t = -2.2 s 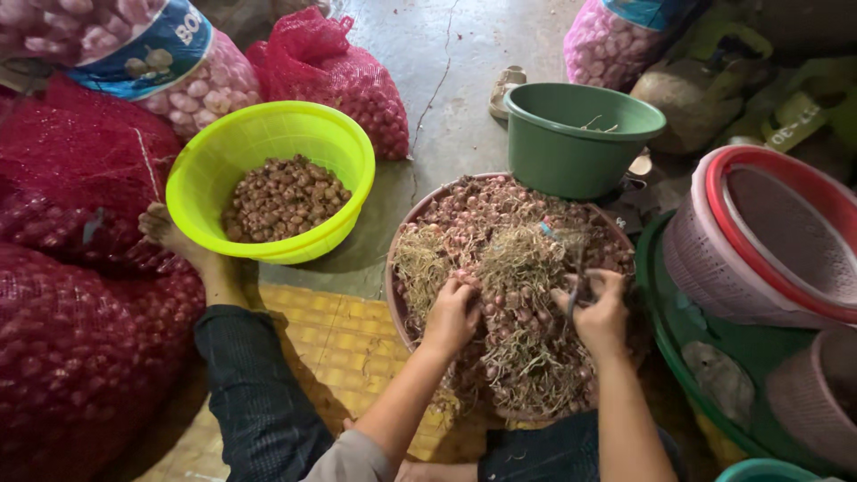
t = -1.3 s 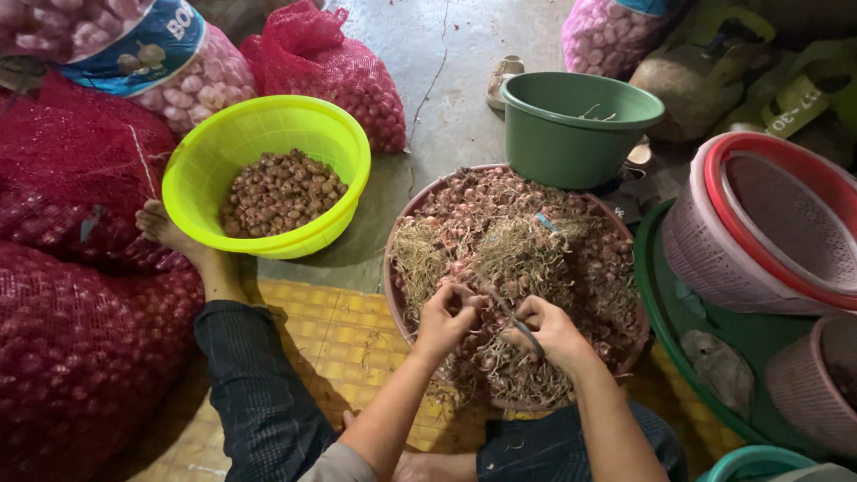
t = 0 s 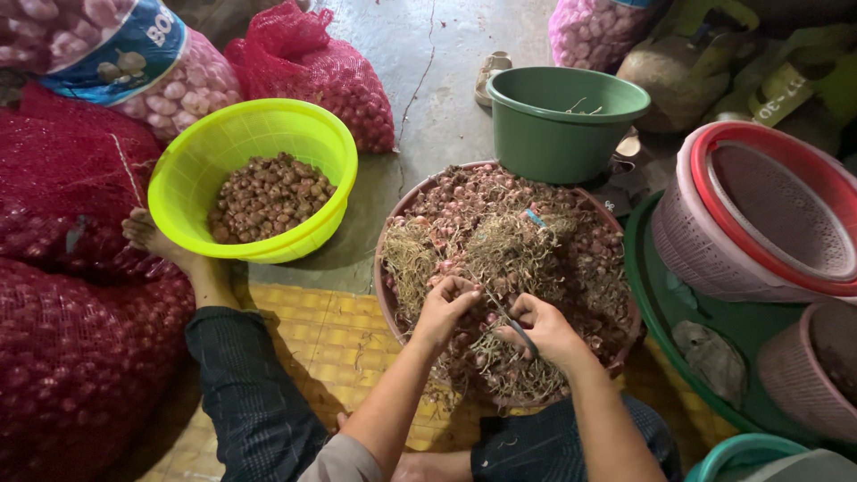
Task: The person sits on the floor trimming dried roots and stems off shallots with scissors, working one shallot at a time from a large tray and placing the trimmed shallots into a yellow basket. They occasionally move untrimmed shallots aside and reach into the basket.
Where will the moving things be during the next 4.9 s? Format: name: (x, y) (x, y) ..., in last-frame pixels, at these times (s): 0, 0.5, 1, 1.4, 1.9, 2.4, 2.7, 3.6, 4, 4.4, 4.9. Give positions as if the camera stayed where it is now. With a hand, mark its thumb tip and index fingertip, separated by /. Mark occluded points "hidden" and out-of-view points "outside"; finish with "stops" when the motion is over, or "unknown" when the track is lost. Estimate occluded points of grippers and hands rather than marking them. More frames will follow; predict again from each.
dark-handled scissors: (516, 327) (524, 316) (518, 331) (515, 332) (513, 326) (528, 324) (511, 320) (524, 308) (491, 276) (495, 272) (499, 278)
small shallot: hidden (456, 288) (473, 300) (475, 305) (474, 305) hidden hidden hidden hidden hidden hidden
left hand: (475, 295)/(472, 293) (459, 291)/(457, 289) (476, 304)/(470, 302) (481, 307)/(468, 301) (481, 303)/(467, 300) (477, 278)/(472, 280) (470, 290)/(466, 292) (373, 200)/(324, 165) (174, 178)/(94, 184) (143, 211)/(105, 223) (173, 241)/(144, 246)
right hand: (498, 330)/(513, 320) (511, 330)/(522, 318) (509, 347)/(517, 339) (504, 344)/(516, 332) (501, 338)/(516, 327) (511, 334)/(523, 325) (493, 330)/(504, 319) (505, 311)/(515, 303) (483, 276)/(492, 248) (490, 284)/(496, 253) (491, 291)/(503, 256)

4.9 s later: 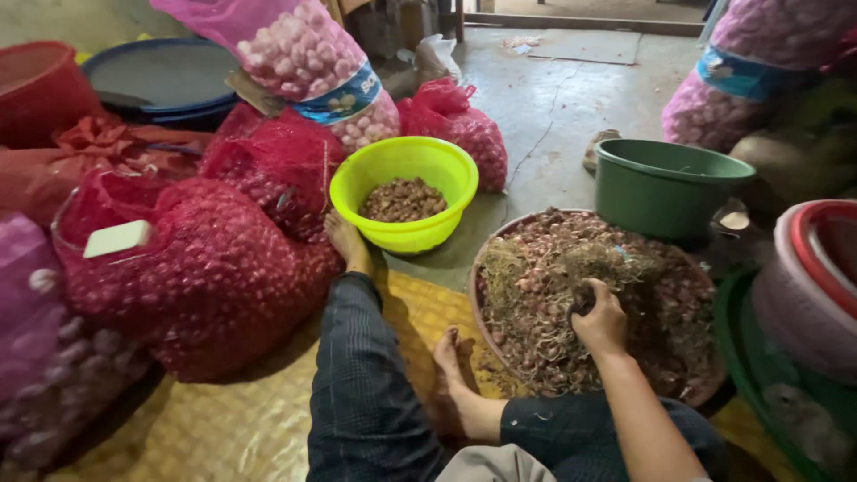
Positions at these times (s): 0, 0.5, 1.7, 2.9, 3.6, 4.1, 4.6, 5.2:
dark-handled scissors: (583, 299) (582, 297) (660, 299) (587, 325) (601, 337) (618, 304) (630, 280) (621, 339)
left hand: (356, 201)/(337, 203) (383, 256)/(368, 254) outside (566, 295)/(563, 292) (564, 297)/(558, 293) (563, 297)/(565, 292) (569, 297)/(571, 284) (577, 303)/(569, 298)
right hand: (573, 309)/(589, 279) (571, 306)/(589, 274) (634, 303)/(659, 294) (569, 324)/(582, 330) (586, 342)/(602, 348) (593, 305)/(611, 308) (604, 284)/(618, 272) (599, 334)/(615, 337)

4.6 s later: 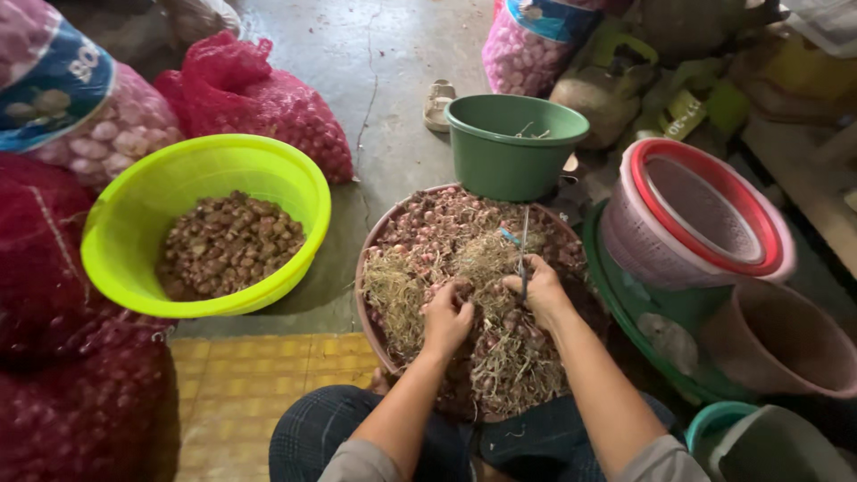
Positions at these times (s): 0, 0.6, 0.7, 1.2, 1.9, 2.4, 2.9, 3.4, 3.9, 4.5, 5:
dark-handled scissors: (524, 268) (543, 341) (533, 341) (513, 302) (525, 334) (520, 328) (526, 332) (511, 319) (536, 295) (528, 281) (526, 282)
small shallot: hidden hidden hidden hidden (460, 284) (478, 290) (472, 289) (471, 293) hidden hidden hidden
left hand: (472, 302)/(467, 286) (478, 303)/(468, 299) (478, 303)/(468, 300) (463, 291)/(463, 286) (460, 279)/(457, 273) (481, 289)/(467, 287) (481, 290)/(467, 290) (479, 292)/(475, 289) (330, 230)/(286, 209) (438, 288)/(434, 263) (470, 305)/(462, 285)
right hand: (501, 279)/(509, 261) (524, 346)/(533, 337) (519, 356)/(530, 348) (499, 311)/(511, 291) (507, 342)/(513, 334) (508, 339)/(516, 336) (514, 341)/(520, 342) (489, 321)/(497, 321) (516, 306)/(534, 292) (506, 279)/(521, 250) (500, 282)/(513, 249)

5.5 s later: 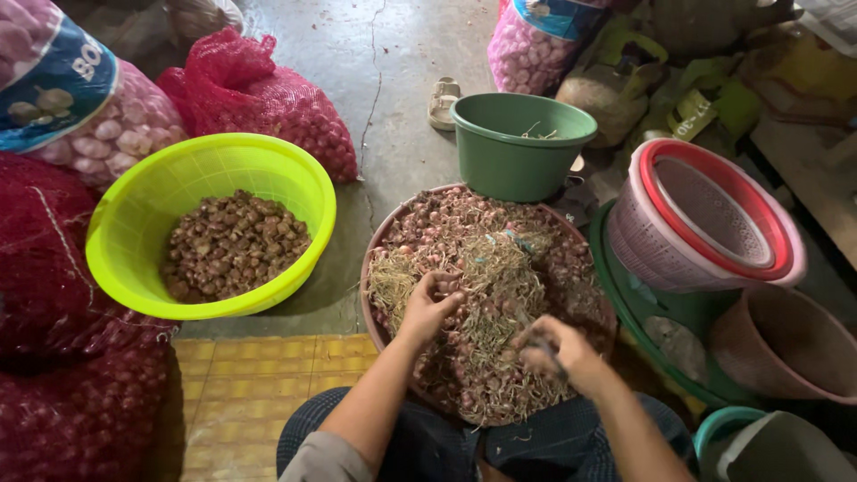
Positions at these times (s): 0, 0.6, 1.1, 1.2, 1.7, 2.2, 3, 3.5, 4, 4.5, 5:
dark-handled scissors: (542, 345) (506, 348) (508, 326) (507, 318) (525, 302) (514, 327) (537, 340) (501, 369) (497, 363) (496, 355) (499, 344)
small shallot: hidden (464, 310) (477, 323) (476, 326) (484, 332) (484, 327) hidden hidden hidden hidden hidden
small shallot: hidden hidden hidden hidden hidden hidden hidden (450, 320) (452, 323) (452, 320) (476, 337)
left hand: (461, 297)/(455, 281) (467, 317)/(457, 306) (477, 332)/(481, 319) (482, 329)/(484, 317) (483, 327)/(487, 315) (487, 335)/(494, 316) (457, 327)/(454, 311) (454, 327)/(453, 317) (458, 333)/(459, 326) (461, 330)/(457, 327) (476, 336)/(468, 333)
right hand: (528, 333)/(527, 336) (488, 355)/(501, 348) (488, 335)/(501, 304) (489, 332)/(498, 305) (501, 325)/(509, 305) (497, 334)/(502, 301) (523, 353)/(533, 336) (489, 386)/(501, 365) (490, 381)/(503, 358) (489, 372)/(502, 354) (482, 349)/(501, 321)

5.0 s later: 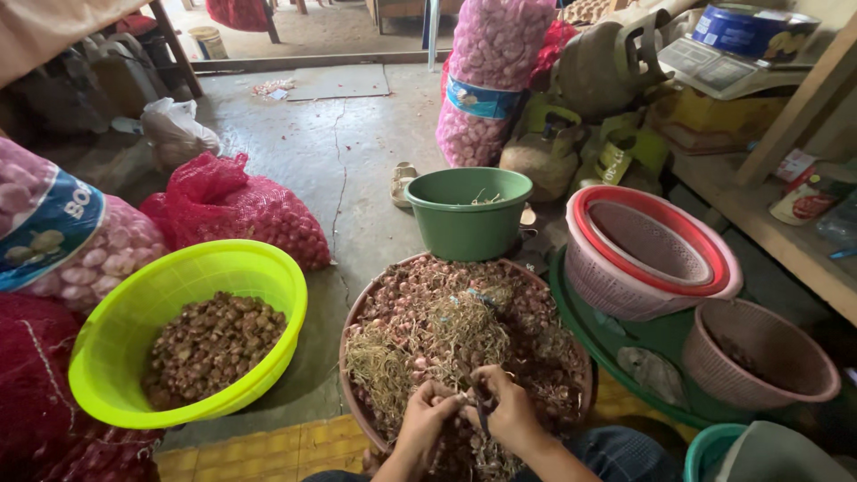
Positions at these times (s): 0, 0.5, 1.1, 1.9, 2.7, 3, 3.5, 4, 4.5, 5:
dark-handled scissors: (479, 402) (501, 371) (498, 436) (495, 401) (479, 423) (465, 413) (479, 420) (485, 426) (483, 420) (518, 405)
small shallot: (458, 399) (465, 404) (439, 396) hidden hidden hidden hidden hidden hidden hidden
left hand: (459, 398)/(451, 396) (466, 405)/(464, 400) (441, 398)/(437, 394) (383, 349)/(391, 335) (429, 380)/(421, 379) (430, 390)/(425, 389) (434, 391)/(426, 379) (426, 387)/(418, 383) (427, 382)/(422, 381) (452, 368)/(445, 364)
right hand: (463, 410)/(477, 377) (479, 390)/(487, 370) (494, 457)/(493, 449) (477, 407)/(481, 402) (463, 434)/(475, 434) (446, 421)/(455, 420) (462, 427)/(470, 420) (472, 439)/(481, 434) (466, 428)/(475, 423) (502, 416)/(510, 412)

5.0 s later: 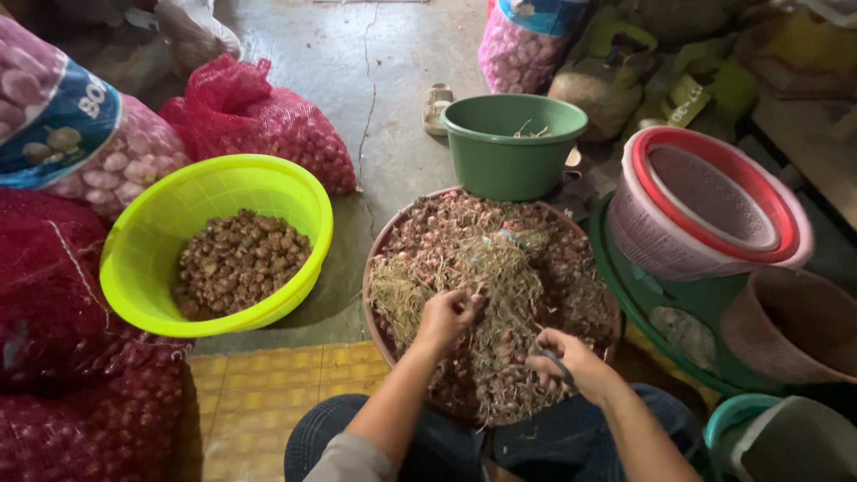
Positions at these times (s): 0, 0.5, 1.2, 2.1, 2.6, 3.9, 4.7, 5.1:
dark-handled scissors: (542, 351) (537, 344) (545, 348) (551, 343) (521, 353) (529, 342) (506, 338) (531, 328)
small shallot: hidden hidden hidden hidden hidden (453, 295) (464, 313) hidden
left hand: (477, 307)/(470, 302) (485, 300)/(474, 302) (490, 302)/(484, 307) (484, 302)/(478, 301) (483, 319)/(470, 322) (466, 298)/(459, 294) (471, 315)/(465, 310) (476, 286)/(475, 278)
right hand: (526, 359)/(534, 356) (527, 355)/(534, 353) (530, 357)/(539, 356) (531, 347)/(538, 343) (509, 367)/(522, 354) (515, 355)/(523, 343) (493, 348)/(504, 338) (513, 336)/(522, 329)

